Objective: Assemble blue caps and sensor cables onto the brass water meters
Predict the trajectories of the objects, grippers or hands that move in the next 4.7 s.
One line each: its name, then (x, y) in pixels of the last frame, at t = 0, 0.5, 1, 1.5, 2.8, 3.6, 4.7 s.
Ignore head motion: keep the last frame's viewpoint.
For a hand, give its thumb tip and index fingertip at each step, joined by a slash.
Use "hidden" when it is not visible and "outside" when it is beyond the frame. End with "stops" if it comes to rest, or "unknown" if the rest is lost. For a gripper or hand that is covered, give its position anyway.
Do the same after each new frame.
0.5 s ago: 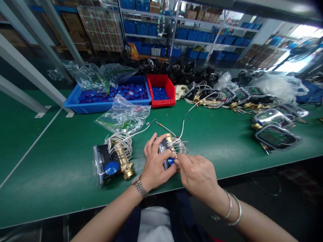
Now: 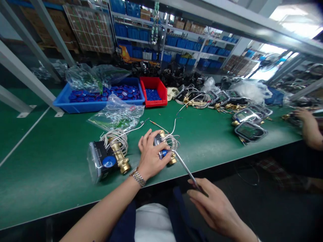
L-shaped metal socket wrench: (186, 169) (128, 136) (189, 160) (118, 144) (179, 157) (203, 150) (202, 148)
brass water meter with cables: (165, 148) (166, 155) (164, 148) hidden (161, 152) (157, 135) (157, 135)
right hand: (199, 196)/(191, 191) (126, 140)/(128, 137) (203, 171)/(196, 163) (111, 149)/(114, 143) (184, 159)/(188, 166) (199, 147)/(201, 153) (201, 146)/(202, 152)

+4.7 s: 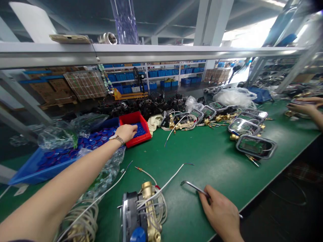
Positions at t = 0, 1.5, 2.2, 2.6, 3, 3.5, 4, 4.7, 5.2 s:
L-shaped metal socket wrench: (205, 194) outside outside outside outside outside outside (204, 198) (206, 195)
brass water meter with coiled cables: (81, 227) outside outside outside outside outside outside outside outside
left hand: (138, 134)/(136, 132) outside outside outside outside outside outside (124, 146)/(128, 145) (139, 135)/(138, 131)
right hand: (202, 193)/(207, 201) outside outside outside outside outside outside (204, 198)/(205, 197) (205, 195)/(204, 195)

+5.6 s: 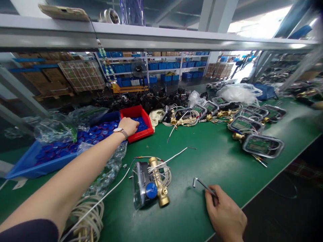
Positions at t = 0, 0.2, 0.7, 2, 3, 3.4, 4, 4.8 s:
L-shaped metal socket wrench: (210, 192) (210, 189) (210, 190) (164, 194) (168, 178) (160, 194) (158, 197) (192, 168)
left hand: (140, 128)/(138, 126) (142, 136)/(141, 136) (156, 198)/(155, 197) (156, 194)/(156, 168) (155, 194)/(152, 162) (156, 215)/(150, 162) (150, 206)/(150, 164) (144, 214)/(150, 168)
right hand: (210, 191)/(209, 190) (210, 191)/(210, 191) (211, 192)/(212, 192) (175, 203)/(163, 186) (178, 204)/(168, 184) (177, 205)/(166, 185) (174, 209)/(161, 191) (196, 180)/(192, 168)

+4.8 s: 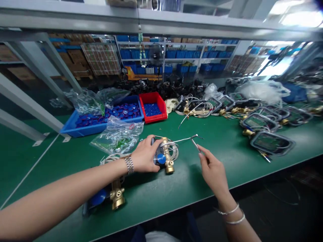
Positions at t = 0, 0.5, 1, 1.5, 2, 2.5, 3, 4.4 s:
L-shaped metal socket wrench: (197, 147) (285, 137) (239, 146) (186, 157) (193, 159) (199, 162) (183, 201) (220, 198)
brass water meter with cables: (163, 154) (138, 168) stops
brass water meter with clear cover: (271, 143) (265, 140) (226, 151) (176, 163) (176, 167) (175, 170) (175, 170) (183, 169)
round blue cap: hidden hidden hidden hidden hidden (139, 113) (168, 218) (186, 174)
left hand: (157, 169)/(163, 141) (126, 177)/(138, 154) (128, 178)/(141, 155) (131, 185)/(140, 152) (134, 115)/(135, 114) (140, 115)/(139, 114) outside/(167, 240) (188, 175)/(186, 170)
right hand: (199, 155)/(197, 147) (280, 138)/(281, 132) unknown

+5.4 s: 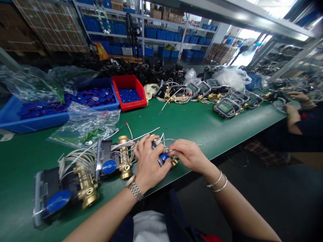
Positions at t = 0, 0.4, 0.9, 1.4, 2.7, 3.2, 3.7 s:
L-shaped metal socket wrench: (184, 148) (171, 147) (198, 160) (169, 150) (198, 185) (132, 128) (191, 154)
right hand: (171, 152)/(168, 154) (170, 151)/(169, 155) (169, 152)/(171, 156) (169, 154)/(167, 155) (213, 215)/(201, 202) (126, 134)/(123, 123) (202, 157)/(201, 161)

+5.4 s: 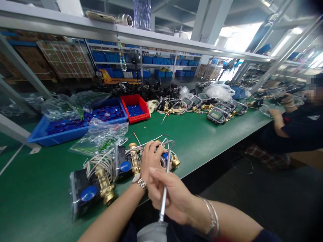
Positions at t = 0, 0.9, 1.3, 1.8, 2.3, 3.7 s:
L-shaped metal socket wrench: (165, 188) (159, 194) (190, 147) (189, 144) stops
brass water meter with clear cover: (167, 157) (167, 159) (162, 155) stops
left hand: (164, 161)/(161, 159) (170, 165)/(167, 156) (165, 163)/(164, 151) (141, 119)/(140, 119) (140, 113)/(138, 111) (167, 153)/(166, 153)
right hand: (153, 165)/(155, 181) (161, 190)/(163, 187) (187, 148)/(185, 148) (193, 149)/(192, 148) stops

